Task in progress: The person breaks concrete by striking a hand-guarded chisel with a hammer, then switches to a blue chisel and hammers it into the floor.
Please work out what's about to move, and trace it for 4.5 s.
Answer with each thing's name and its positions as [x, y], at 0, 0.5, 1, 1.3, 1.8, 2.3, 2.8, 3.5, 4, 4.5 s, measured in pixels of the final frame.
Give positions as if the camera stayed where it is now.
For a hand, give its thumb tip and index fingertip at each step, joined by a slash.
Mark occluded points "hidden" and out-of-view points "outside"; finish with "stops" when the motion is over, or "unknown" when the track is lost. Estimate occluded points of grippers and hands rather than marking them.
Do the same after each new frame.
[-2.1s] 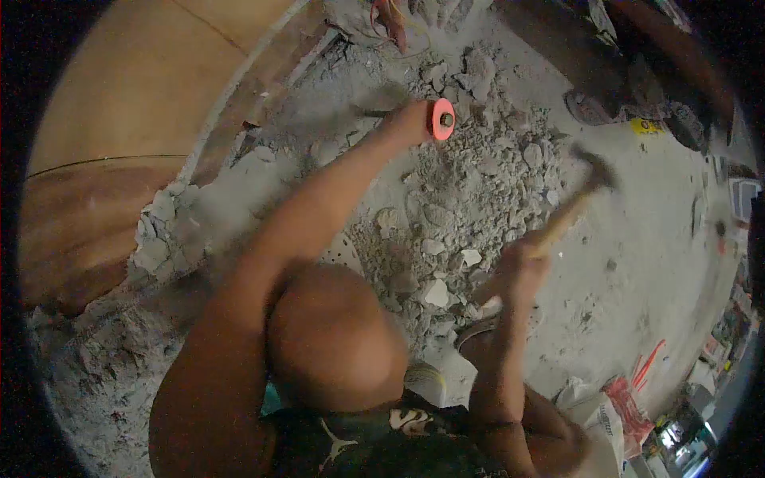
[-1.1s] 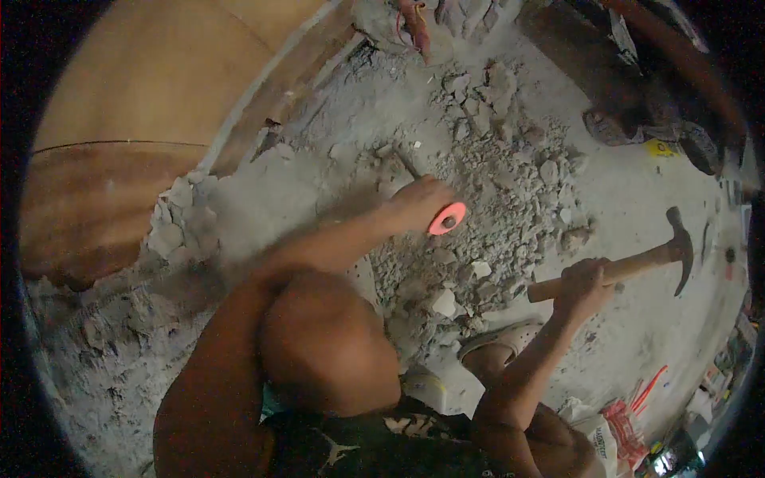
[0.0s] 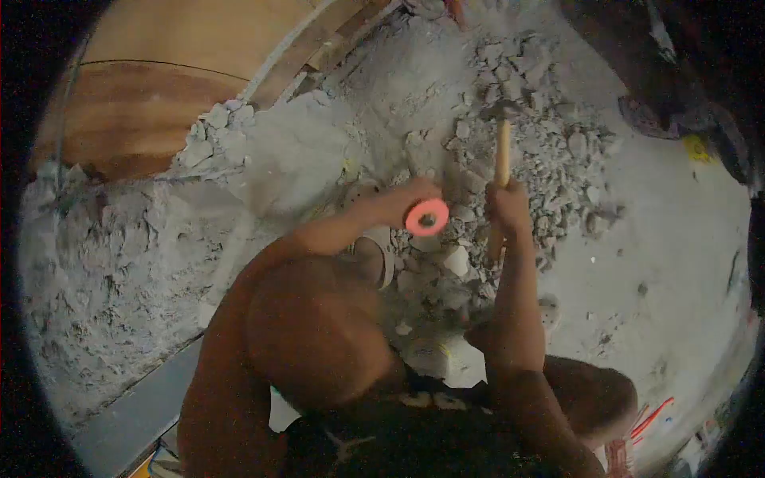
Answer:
chisel with pink hand guard: [426, 215] [89, 256] [92, 406] [191, 333] [266, 318] [130, 378] [242, 350] [406, 294] [385, 273] [335, 278]
wooden-handled claw hammer: [502, 170] [502, 235] [503, 238] [504, 245] [502, 244] [506, 251] [500, 253] [500, 252] [500, 252] [503, 264]
white plastic jug seat: [436, 356] [436, 356] [436, 356] [436, 356] [436, 356] [436, 356] [436, 356] [433, 360] [410, 330] [411, 332]
left hand: [424, 212]/[433, 191] [83, 245]/[91, 176] [95, 413]/[70, 370] [195, 329]/[198, 317] [269, 310]/[273, 305] [118, 368]/[118, 349] [288, 268]/[287, 256] [433, 260]/[428, 254] [425, 251]/[417, 247] [358, 263]/[350, 261]
right hand: [494, 184]/[495, 188] [494, 257]/[495, 264] [519, 272]/[523, 259] [497, 282]/[514, 266] [499, 283]/[505, 257] [503, 281]/[507, 281] [492, 277]/[500, 268] [437, 349]/[437, 345] [414, 338]/[415, 329] [500, 254]/[517, 250]

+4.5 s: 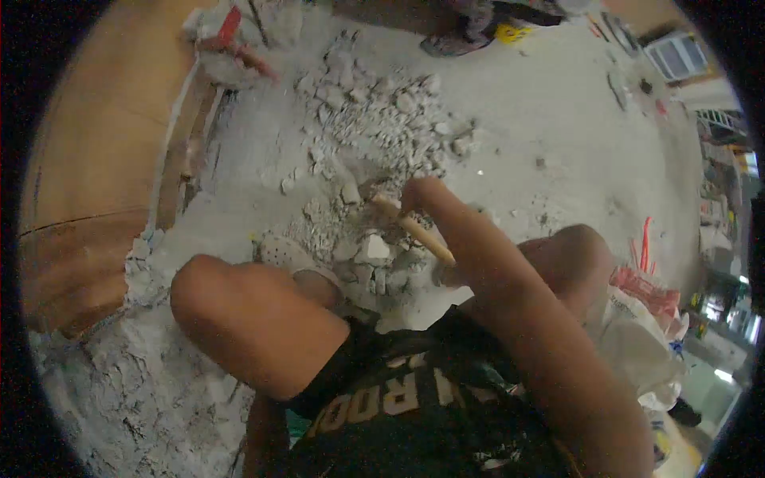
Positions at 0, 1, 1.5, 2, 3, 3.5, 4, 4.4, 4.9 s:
chisel with pink hand guard: [280, 287] [42, 315] [283, 171] [342, 186] [302, 131] [316, 133] [322, 132] [326, 137] [325, 138]
wooden-handled claw hammer: [409, 223] [372, 214] [382, 200] [387, 176] [358, 157] [422, 125] [439, 127] [406, 129] [390, 141]
left hand: [298, 286]/[293, 290] [53, 300]/[53, 258] [289, 169]/[284, 156] [345, 186]/[340, 178] [310, 128]/[305, 126] [323, 132]/[316, 128] [323, 132]/[317, 127] [330, 138]/[317, 129] [327, 138]/[316, 135]
right hand: [398, 217]/[410, 205] [369, 229]/[378, 231] [373, 215]/[384, 217] [379, 182]/[389, 190] [344, 164]/[345, 172] [377, 139]/[373, 149] [397, 141]/[387, 148] [406, 126]/[387, 138] [391, 140]/[377, 155]

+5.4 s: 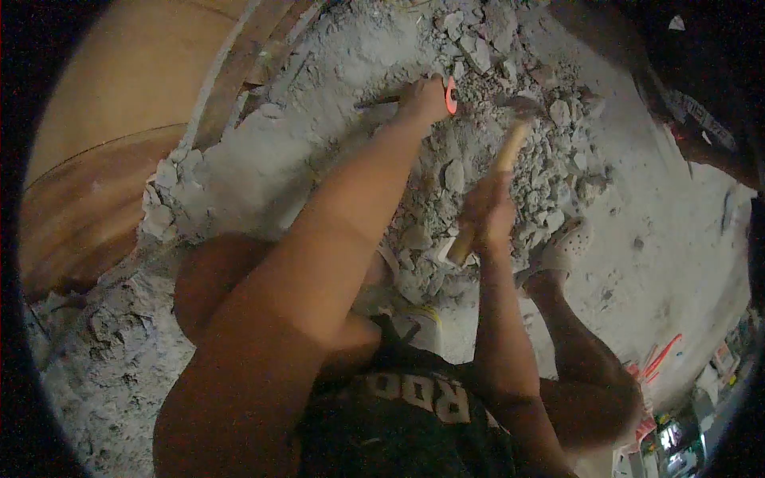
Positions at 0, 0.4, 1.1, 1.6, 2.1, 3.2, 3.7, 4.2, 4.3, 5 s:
chisel with pink hand guard: [448, 96] [448, 96] [450, 99] [448, 98] [448, 98] [302, 43] [407, 150] [434, 175] [420, 144] [432, 72]
wooden-handled claw hammer: [502, 165] [475, 164] [487, 166] [477, 171] [466, 167] [519, 177] [548, 191] [532, 189] [532, 178] [586, 142]
left hand: [454, 99]/[438, 84] [451, 100]/[436, 84] [453, 101]/[439, 85] [448, 102]/[433, 85] [448, 100]/[432, 86] [315, 44]/[305, 38] [415, 156]/[414, 137] [437, 183]/[436, 167] [427, 150]/[424, 136] [436, 78]/[423, 71]
right hand: [510, 173]/[487, 183] [513, 181]/[484, 186] [497, 174]/[472, 186] [484, 172]/[462, 189] [517, 188]/[494, 186] [522, 172]/[495, 180] [551, 183]/[529, 187] [513, 181]/[508, 192] [506, 180]/[505, 187] [565, 139]/[536, 138]

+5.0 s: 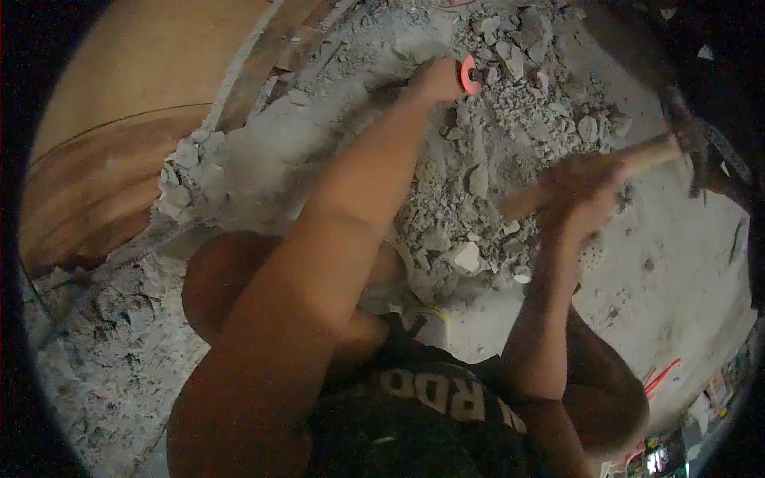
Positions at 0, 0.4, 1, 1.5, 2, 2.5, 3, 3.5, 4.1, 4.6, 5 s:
wooden-handled claw hammer: [616, 165] [595, 147] [638, 176] [628, 176] [599, 167] [563, 158] [531, 156] [508, 159] [514, 156] [490, 156] [614, 177]
right hand: [596, 160]/[568, 155] [597, 145]/[569, 144] [630, 166]/[606, 155] [629, 176]/[606, 162] [600, 165]/[575, 162] [569, 158]/[545, 164] [537, 156]/[520, 163] [509, 159]/[499, 168] [510, 159]/[496, 165] [505, 161]/[493, 170] [592, 166]/[569, 161]

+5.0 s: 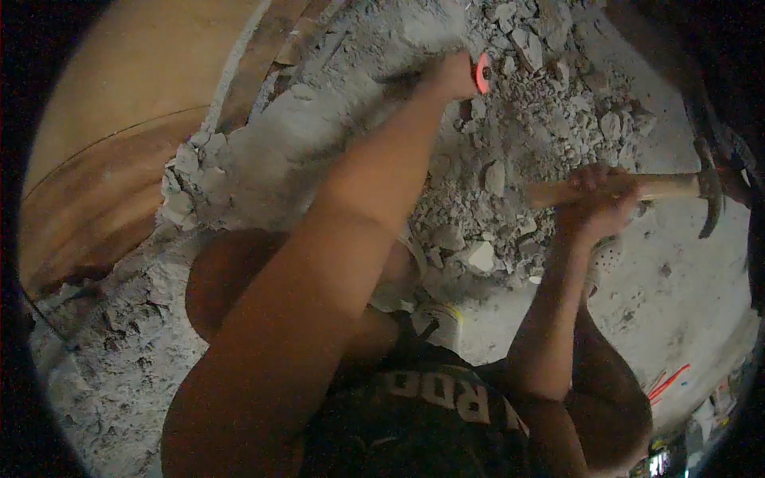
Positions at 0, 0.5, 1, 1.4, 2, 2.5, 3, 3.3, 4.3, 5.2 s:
chisel with pink hand guard: [480, 73] [481, 76] [477, 82] [478, 78] [481, 74] [415, 71] [354, 23] [348, 16] [482, 112] [477, 126]
wooden-handled claw hammer: [639, 188] [638, 186] [605, 179] [514, 167] [516, 166] [514, 167] [521, 167] [517, 171] [554, 245] [484, 190]
left hand: [484, 77]/[463, 60] [480, 80]/[463, 64] [481, 90]/[462, 67] [484, 88]/[470, 69] [479, 84]/[472, 74] [421, 83]/[426, 69] [370, 27]/[369, 17] [372, 27]/[374, 14] [483, 120]/[479, 103] [461, 144]/[465, 126]
right hand: [617, 173]/[592, 166] [633, 184]/[606, 169] [598, 174]/[572, 166] [510, 166]/[493, 181] [513, 165]/[504, 182] [514, 166]/[498, 181] [515, 168]/[507, 174] [507, 181]/[504, 179] [509, 223]/[508, 231] [477, 214]/[477, 209]

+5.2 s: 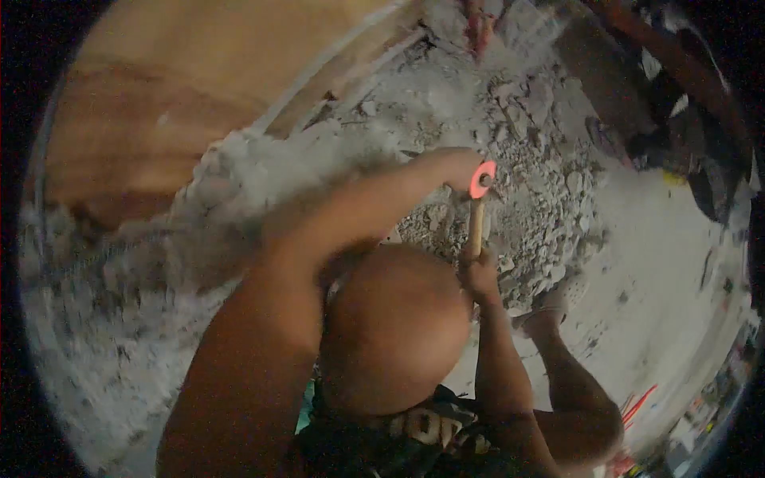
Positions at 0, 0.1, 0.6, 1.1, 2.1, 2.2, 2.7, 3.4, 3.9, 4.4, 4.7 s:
chisel with pink hand guard: [479, 178] [471, 172] [314, 305] [355, 326] hidden hidden hidden hidden hidden hidden hidden
wooden-handled claw hammer: [475, 233] [479, 226] hidden hidden [484, 226] [483, 221] [488, 225] stops
blue-handled brush tool: hidden hidden [324, 386] [343, 346] [449, 136] [420, 132] [434, 174] [412, 126] [411, 145] [418, 172] [384, 137]
left hand: [470, 190]/[473, 177] [467, 191]/[468, 174] [326, 318]/[318, 304] [351, 356]/[344, 348] [410, 148]/[399, 126] [399, 141]/[392, 125] [392, 200]/[401, 163] [395, 148]/[388, 117] [389, 162]/[384, 132] [393, 188]/[380, 174] [380, 154]/[364, 135]
right hand: [468, 252]/[468, 249] [479, 262]/[480, 259] [486, 296]/[490, 291] [480, 291]/[486, 284] [479, 232]/[481, 226] [478, 227]/[478, 223] [485, 227]/[486, 226] stops

